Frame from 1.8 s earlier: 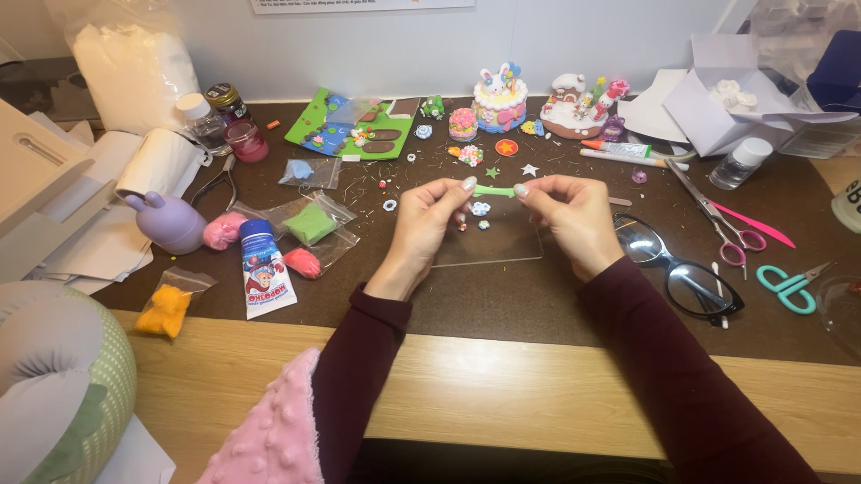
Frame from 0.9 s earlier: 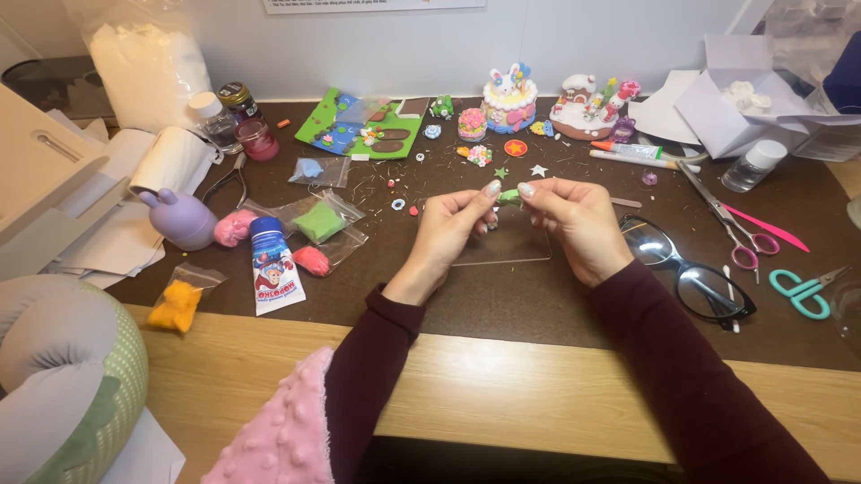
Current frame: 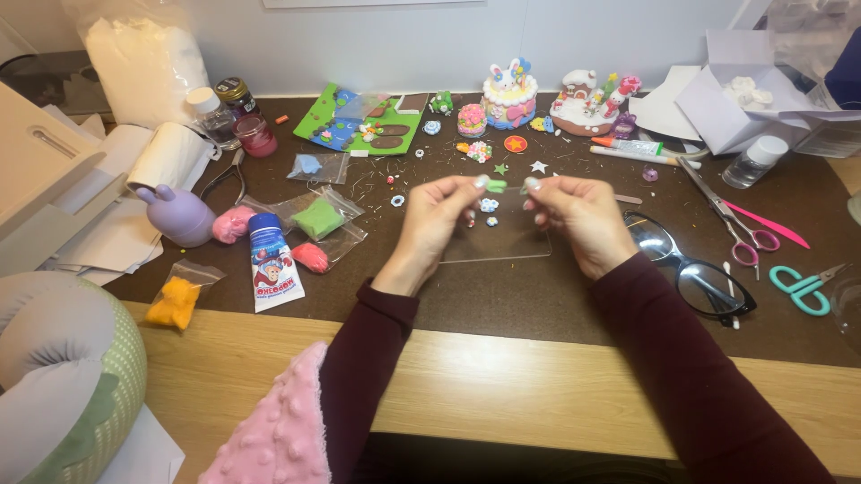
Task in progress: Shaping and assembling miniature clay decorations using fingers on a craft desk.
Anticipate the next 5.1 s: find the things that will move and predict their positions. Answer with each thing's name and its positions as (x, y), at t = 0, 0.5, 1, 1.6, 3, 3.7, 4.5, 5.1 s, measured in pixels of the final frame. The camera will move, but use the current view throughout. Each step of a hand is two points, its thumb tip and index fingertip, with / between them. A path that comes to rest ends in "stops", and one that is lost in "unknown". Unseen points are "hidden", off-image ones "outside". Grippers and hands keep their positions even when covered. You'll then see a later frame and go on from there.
left hand: (482, 181)/(486, 182) (493, 190)/(497, 191) (499, 193)/(503, 195) (482, 186)/(482, 185) (501, 191)/(500, 184) (501, 195)/(503, 193) (497, 198)/(501, 198) (498, 202)/(501, 201)
right hand: (531, 186)/(525, 191) (513, 188)/(507, 174) (508, 200)/(507, 191) (522, 195)/(520, 188) (512, 190)/(513, 182) (511, 189)/(509, 183) (516, 202)/(514, 195) (513, 210)/(514, 207)

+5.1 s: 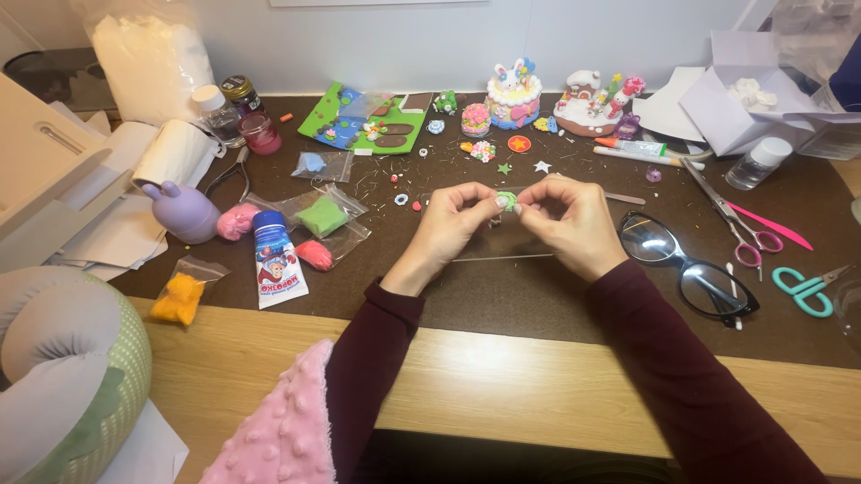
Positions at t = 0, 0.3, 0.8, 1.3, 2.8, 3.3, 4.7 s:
green clay lump: (507, 200) (508, 204) (483, 182) (472, 178) (431, 157) hidden (450, 165)
left hand: (503, 202)/(505, 201) (502, 207)/(506, 205) (479, 184)/(481, 184) (481, 181)/(464, 182) (436, 151)/(437, 158) (435, 157)/(440, 156) (449, 166)/(452, 164)
right hand: (517, 210)/(518, 206) (519, 212)/(521, 210) (532, 217)/(530, 212) (529, 254)/(524, 239) (520, 260)/(522, 243) (522, 259)/(522, 245) (525, 264)/(509, 247)

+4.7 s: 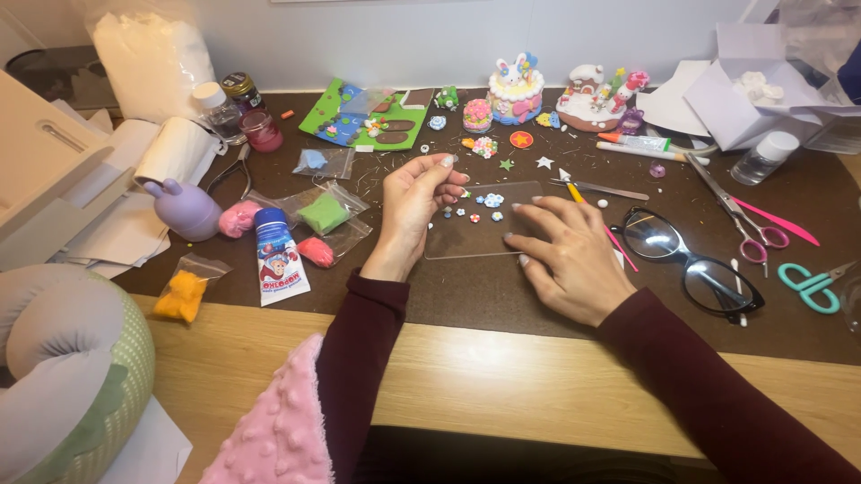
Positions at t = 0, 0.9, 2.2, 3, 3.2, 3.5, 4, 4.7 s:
green clay lump: (451, 160) hidden (530, 216) (531, 217) (518, 205) (501, 192) (489, 184) hidden
left hand: (449, 161)/(452, 159) (452, 162)/(455, 161) (533, 218)/(536, 206) (528, 215)/(532, 206) (512, 201)/(516, 195) (496, 189)/(499, 184) (482, 183)/(487, 171) (492, 178)/(490, 179)
right hand: (527, 260)/(510, 243) (536, 256)/(519, 238) (539, 223)/(535, 221) (544, 222)/(537, 221) (546, 224)/(544, 220) (537, 234)/(532, 230) (534, 257)/(527, 239) (538, 256)/(534, 241)

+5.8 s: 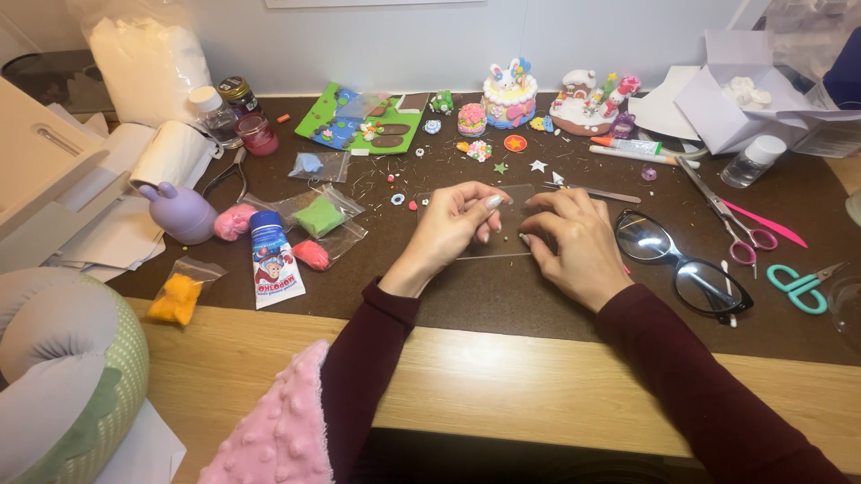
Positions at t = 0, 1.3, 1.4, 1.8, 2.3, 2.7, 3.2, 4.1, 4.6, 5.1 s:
green clay lump: hidden (517, 224) (516, 224) (509, 217) (501, 208) (485, 194) (478, 184) (469, 183) stops
left hand: (497, 198)/(507, 194) (514, 227)/(524, 226) (515, 227)/(524, 227) (508, 216)/(516, 209) (500, 214)/(516, 199) (483, 199)/(502, 183) (480, 187)/(490, 179) (472, 184)/(483, 174) (477, 186)/(486, 175) (460, 162)/(474, 184)
right hand: (531, 240)/(527, 234) (530, 224)/(528, 224) (531, 226)/(529, 224) (538, 221)/(538, 219) (536, 226)/(536, 224) (529, 244)/(522, 236) (523, 259)/(518, 240) (532, 257)/(519, 238) (521, 263)/(518, 239) (532, 257)/(525, 234)

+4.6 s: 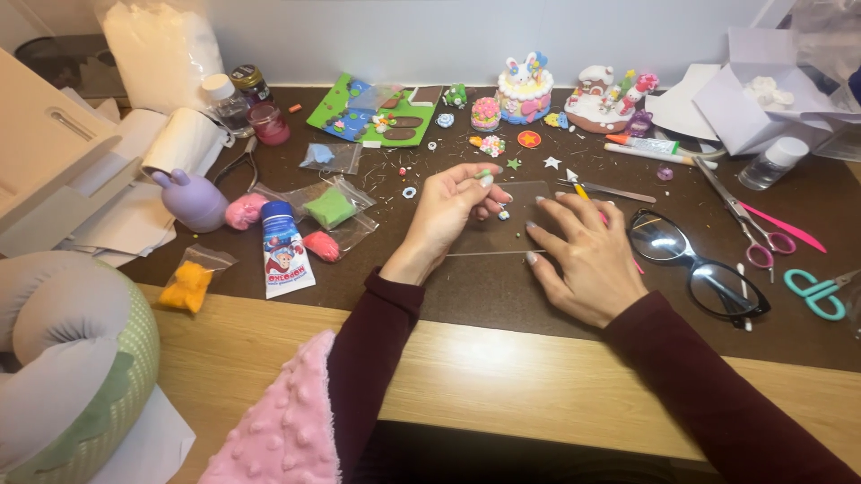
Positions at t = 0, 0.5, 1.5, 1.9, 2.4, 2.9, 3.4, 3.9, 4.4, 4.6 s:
green clay lump: (484, 175) (482, 173) (477, 168) (481, 170) (482, 172) (505, 195) (530, 221) (537, 223) (536, 216) (531, 212)
left hand: (491, 180)/(499, 169) (474, 155)/(487, 178) (478, 171)/(488, 159) (481, 172)/(490, 162) (487, 174)/(491, 163) (493, 172)/(500, 184) (535, 202)/(535, 222) (538, 207)/(544, 223) (531, 199)/(540, 214) (524, 194)/(534, 207)
right hand: (533, 259)/(531, 235) (544, 253)/(537, 230) (545, 249)/(538, 225) (543, 252)/(535, 235) (557, 246)/(542, 219) (548, 245)/(533, 219) (539, 230)/(538, 224) (546, 225)/(547, 226) (548, 220)/(547, 214) (552, 219)/(551, 212)

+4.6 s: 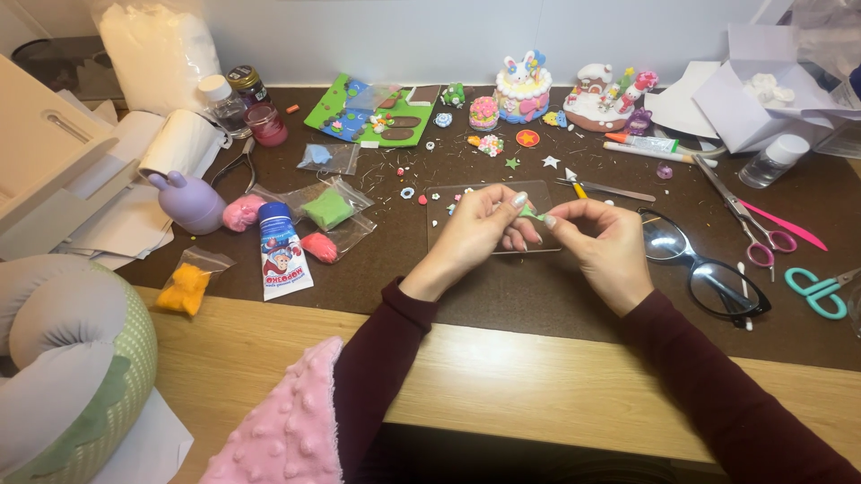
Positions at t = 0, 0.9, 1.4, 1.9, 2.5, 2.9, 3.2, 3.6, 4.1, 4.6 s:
green clay lump: (529, 212) (515, 214) (506, 215) (505, 216) (498, 211) (493, 208) (493, 206) (495, 208) (488, 206) (486, 204)
left hand: (522, 195)/(533, 208) (531, 207)/(534, 212) (532, 212)/(539, 218) (540, 215)/(543, 213) (524, 192)/(526, 219) (529, 202)/(529, 213) stops

